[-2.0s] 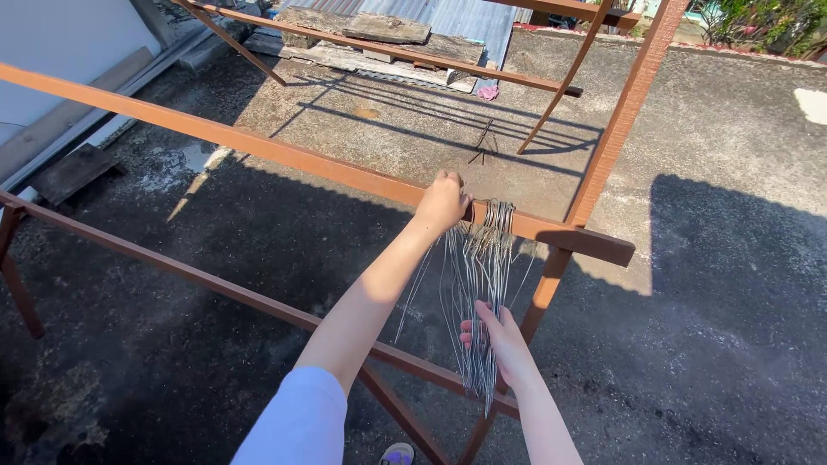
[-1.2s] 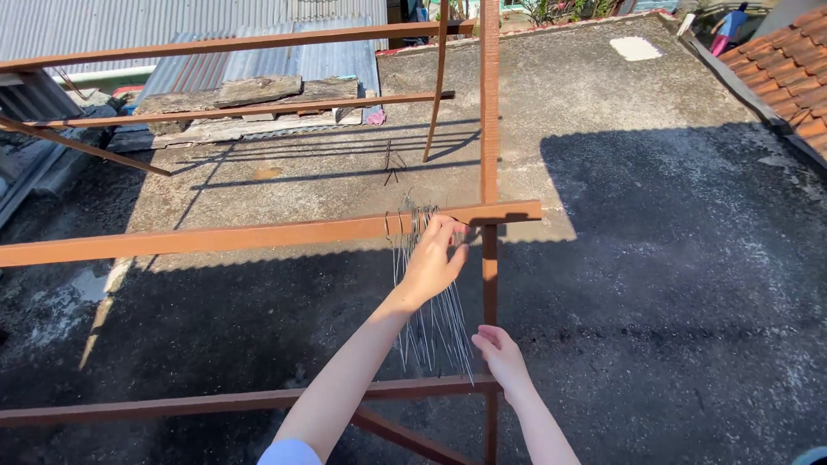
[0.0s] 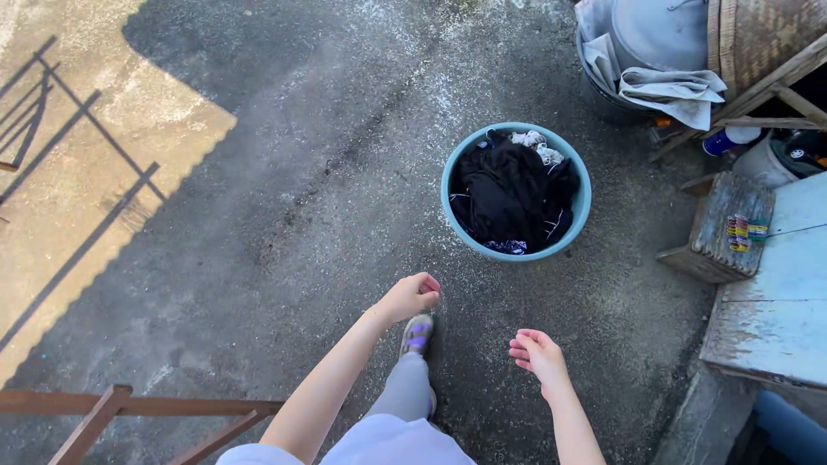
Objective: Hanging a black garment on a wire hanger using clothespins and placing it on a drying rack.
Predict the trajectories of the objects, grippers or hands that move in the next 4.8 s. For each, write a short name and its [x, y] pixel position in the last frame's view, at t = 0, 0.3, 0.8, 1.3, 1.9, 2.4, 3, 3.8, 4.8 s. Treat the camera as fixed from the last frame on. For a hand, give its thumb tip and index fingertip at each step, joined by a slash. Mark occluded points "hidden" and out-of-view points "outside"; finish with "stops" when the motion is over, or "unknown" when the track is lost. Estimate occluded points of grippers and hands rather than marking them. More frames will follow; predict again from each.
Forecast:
black drawstring pants: [504, 191] [504, 191] [504, 191] [485, 194] [480, 200] [488, 172] [531, 154] [524, 105] [558, 88]
left hand: [437, 297]/[437, 289] [450, 247]/[448, 244] [467, 229]/[464, 229] [475, 222]/[466, 228] [456, 235]/[463, 227] [472, 192]/[480, 191] [504, 124]/[496, 120] outside [582, 14]/[560, 7]
right hand: [522, 333]/[518, 331] [520, 280]/[518, 280] [520, 235]/[530, 234] [498, 231]/[500, 229] [488, 227]/[488, 231] [493, 192]/[489, 188] [548, 126]/[527, 124] [536, 119]/[531, 117] [606, 30]/[592, 38]

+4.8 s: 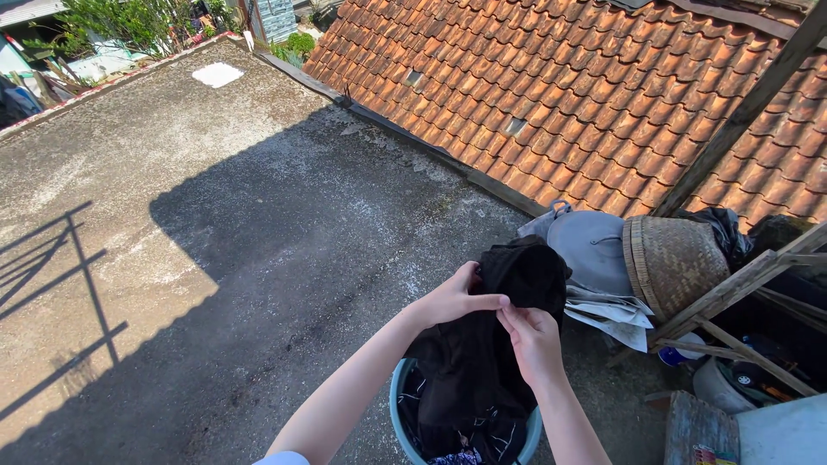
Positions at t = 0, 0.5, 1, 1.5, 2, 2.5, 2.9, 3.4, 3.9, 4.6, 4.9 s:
black drawstring pants: [485, 336] [464, 332] [451, 330] [492, 292] [538, 178] [486, 266] [349, 410] outside outside outside outside
left hand: [496, 288]/[486, 274] [464, 256]/[473, 256] [428, 253]/[437, 229] [374, 232]/[387, 226] [386, 127]/[391, 95] [266, 184]/[273, 171] outside unknown
right hand: [512, 305]/[504, 307] [509, 299]/[546, 279] [534, 276]/[531, 268] [638, 226]/[627, 218] [737, 132]/[744, 99] [643, 154]/[639, 147] [464, 262]/[438, 253] outside outside outside outside

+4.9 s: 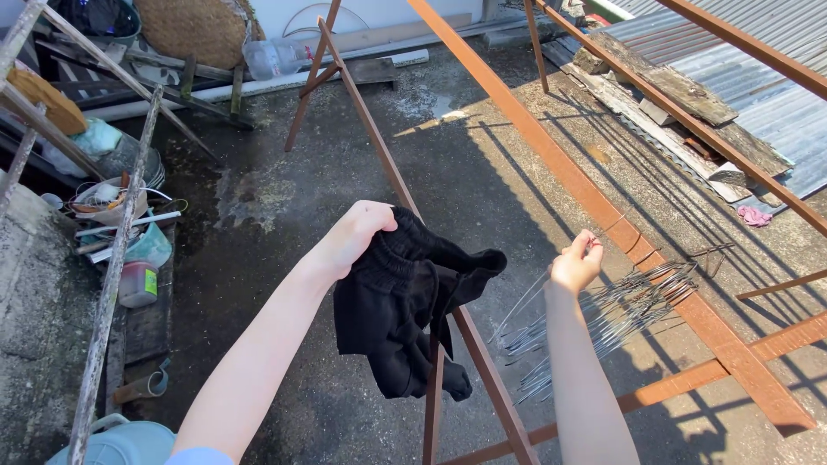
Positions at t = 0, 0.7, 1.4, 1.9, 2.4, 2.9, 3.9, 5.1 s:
black drawstring pants: [401, 297] [278, 369] outside outside outside outside outside hidden
wire hanger: [536, 294] [561, 254] outside outside outside outside outside hidden
left hand: [392, 224]/[378, 238] [314, 286]/[347, 246] outside outside outside outside unknown
right hand: [586, 231]/[583, 234] [619, 300]/[589, 299] outside outside unknown

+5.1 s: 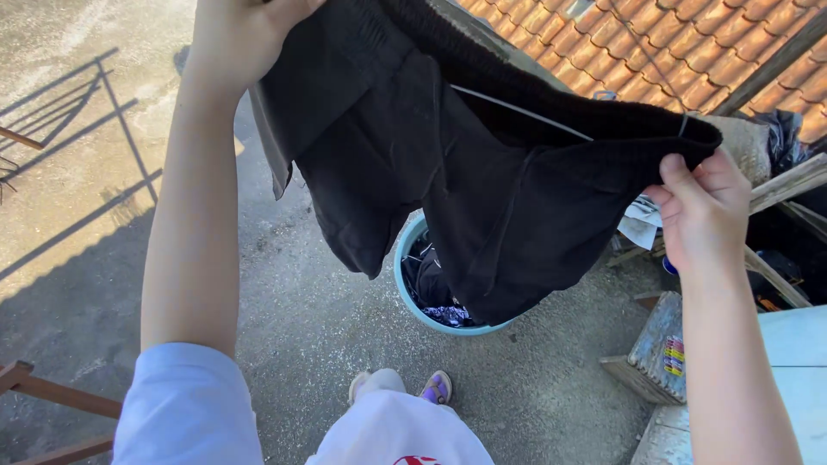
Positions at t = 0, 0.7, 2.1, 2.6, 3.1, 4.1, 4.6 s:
black drawstring pants: [459, 168] [464, 23] [578, 245] stops
wire hanger: [569, 90] [516, 2] [580, 235] stops
yellow clothespin: hidden hidden hidden [674, 276] [673, 268] [657, 276] [627, 282]
red clothespin: hidden hidden hidden [672, 273] [670, 266] [651, 275] [622, 282]
right hand: [672, 155]/[675, 140] [695, 144]/[701, 130] [556, 276]/[557, 279] [671, 286]/[670, 291] [674, 266]/[671, 274] [651, 280]/[650, 282] [620, 289]/[625, 291]

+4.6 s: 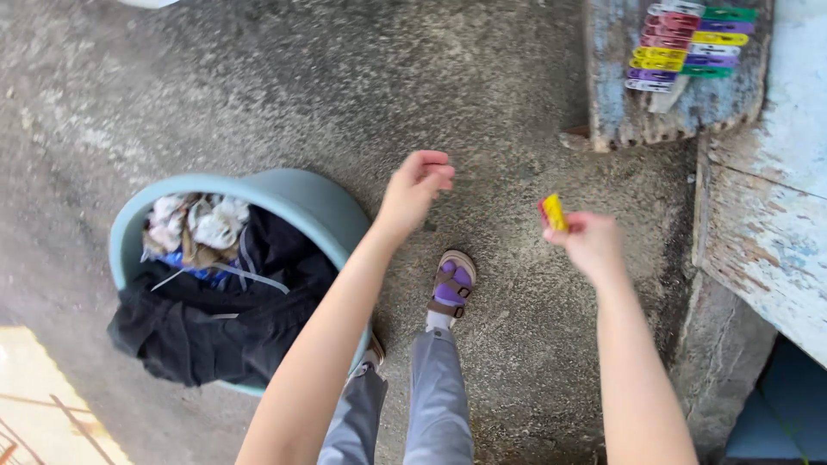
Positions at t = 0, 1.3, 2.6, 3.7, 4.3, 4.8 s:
black drawstring pants: [207, 329] [230, 261] [36, 307] [156, 304] [145, 298] [181, 285]
wire hanger: [217, 274] [221, 213] [1, 329] [122, 275] [108, 270] [148, 252]
yellow clothespin: [554, 213] [282, 175] [22, 333] [82, 297] outside outside
red clothespin: [544, 213] [277, 174] [221, 207] [221, 207] [264, 209] [311, 267]
left hand: [435, 175]/[442, 159] [180, 226]/[175, 210] [81, 322]/[57, 305] [124, 294]/[113, 285] [197, 267]/[190, 250] [238, 252]/[239, 252]
right hand: [541, 236]/[555, 225] [296, 187]/[307, 168] [82, 304]/[83, 305] [278, 202]/[291, 186] [291, 206]/[301, 200] [315, 265]/[325, 257]

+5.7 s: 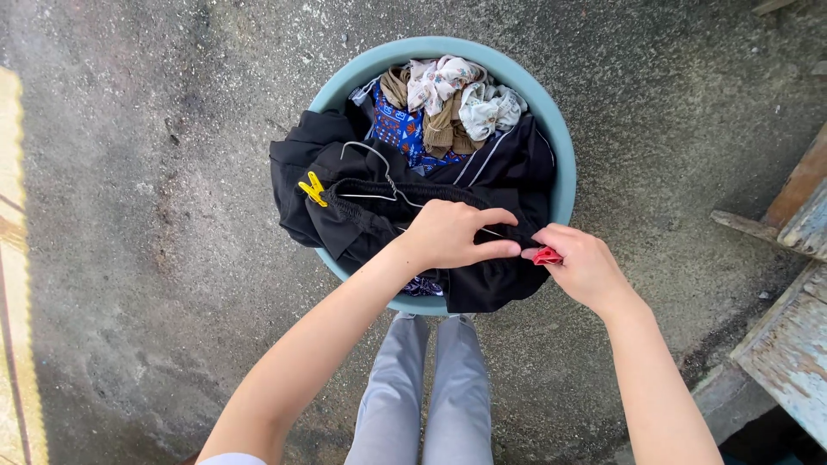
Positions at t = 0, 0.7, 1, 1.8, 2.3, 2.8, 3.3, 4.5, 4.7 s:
black drawstring pants: [388, 220] [389, 215] [387, 215] [389, 212] [382, 209] [375, 206] [250, 223] hidden hidden
wire hanger: [398, 200] [398, 193] [396, 193] [396, 190] [395, 191] [418, 183] [339, 207] hidden hidden
yellow clothespin: [313, 189] [313, 189] [313, 189] [313, 189] [313, 189] [313, 189] [105, 121] hidden hidden
red clothespin: [547, 256] [562, 240] [597, 231] [555, 239] [542, 239] hidden hidden hidden hidden
left hand: [511, 247]/[510, 223] [511, 246]/[513, 227] [512, 243]/[509, 226] [517, 241]/[513, 223] [518, 244]/[514, 225] [516, 233]/[519, 223] [426, 297]/[441, 264] unknown
right hand: [531, 257]/[540, 244] [537, 249]/[560, 235] [586, 243]/[589, 235] [563, 251]/[586, 239] [547, 251]/[563, 233] [464, 213]/[485, 140] [378, 221]/[392, 239] unknown

